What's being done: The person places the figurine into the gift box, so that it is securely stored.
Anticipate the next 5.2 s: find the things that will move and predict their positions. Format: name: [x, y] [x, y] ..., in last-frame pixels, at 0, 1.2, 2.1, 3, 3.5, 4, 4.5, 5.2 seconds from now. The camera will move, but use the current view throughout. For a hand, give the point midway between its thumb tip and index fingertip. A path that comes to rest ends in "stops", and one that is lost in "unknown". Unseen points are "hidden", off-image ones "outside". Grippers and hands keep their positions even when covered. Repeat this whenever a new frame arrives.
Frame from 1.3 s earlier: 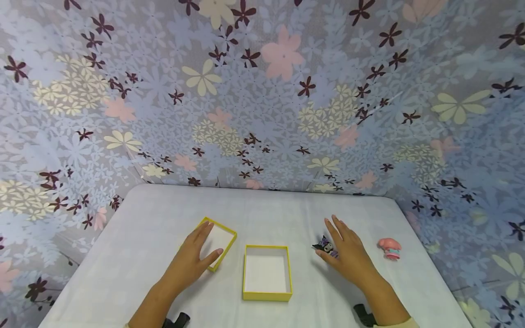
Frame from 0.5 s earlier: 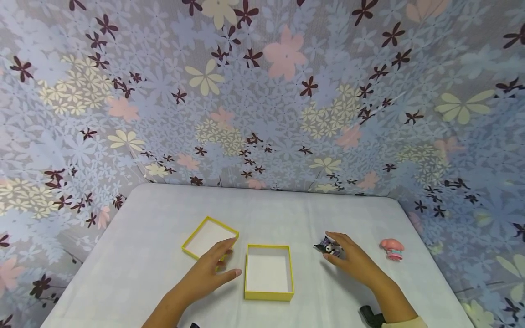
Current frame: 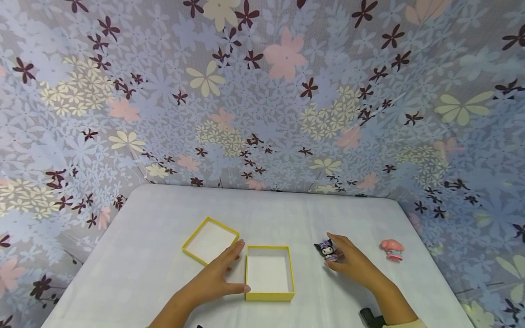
black and purple figurine: [328, 251] [326, 252] [313, 248] [282, 258] [274, 261] [267, 264] [265, 267] [266, 269]
left hand: [254, 262] [259, 266] [262, 263] [266, 262] [266, 261] unknown
right hand: [330, 246] [330, 251] [316, 248] [286, 257] [276, 261] [272, 265] [269, 267] [270, 261]

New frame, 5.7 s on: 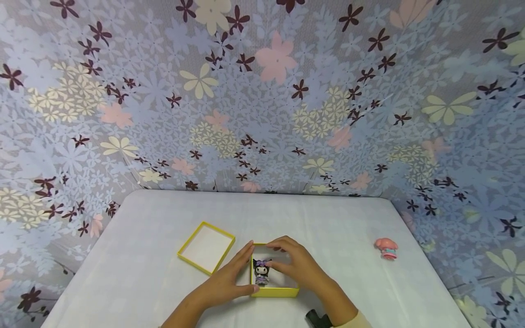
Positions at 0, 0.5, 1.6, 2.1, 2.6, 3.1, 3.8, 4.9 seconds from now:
pink figurine: [386, 248] [386, 248] [386, 248] [386, 248] [386, 248] [386, 247] [384, 247] [373, 242]
right hand: [273, 253] [295, 244] [354, 238] [381, 235] [389, 237] [389, 241] [388, 245] [377, 238]

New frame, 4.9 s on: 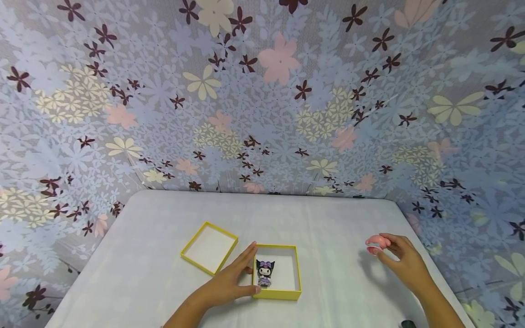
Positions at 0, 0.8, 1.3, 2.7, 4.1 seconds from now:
pink figurine: [377, 244] [358, 246] [345, 248] [305, 254] [285, 266]
right hand: [381, 240] [361, 242] [348, 241] [306, 250] [287, 264]

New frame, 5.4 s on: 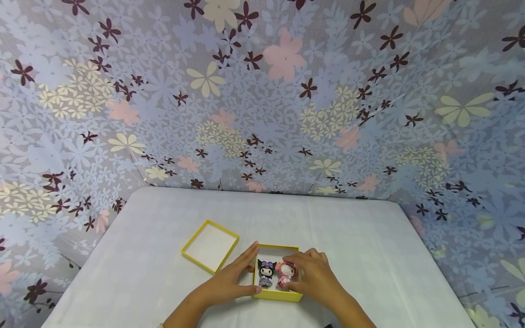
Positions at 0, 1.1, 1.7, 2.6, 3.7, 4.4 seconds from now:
yellow box lid: [210, 247] [210, 247] [210, 247] [209, 248] [201, 233] [209, 235]
left hand: [267, 264] [264, 259] [247, 251] [244, 254] [213, 233] [211, 224]
right hand: [289, 272] [292, 263] [303, 261] [306, 268] stops

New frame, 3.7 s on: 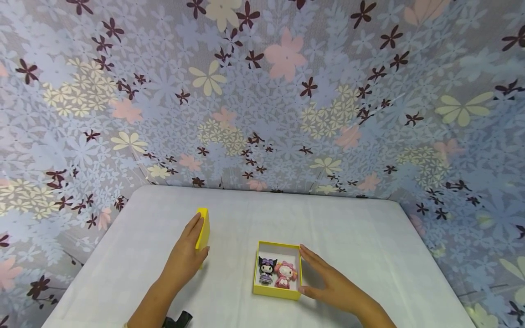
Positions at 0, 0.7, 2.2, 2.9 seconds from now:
yellow box lid: [203, 231] [210, 232] [258, 249] [270, 253]
left hand: [214, 231] [212, 222] [251, 240] [263, 248]
right hand: [305, 266] [304, 265] [296, 258] [298, 252]

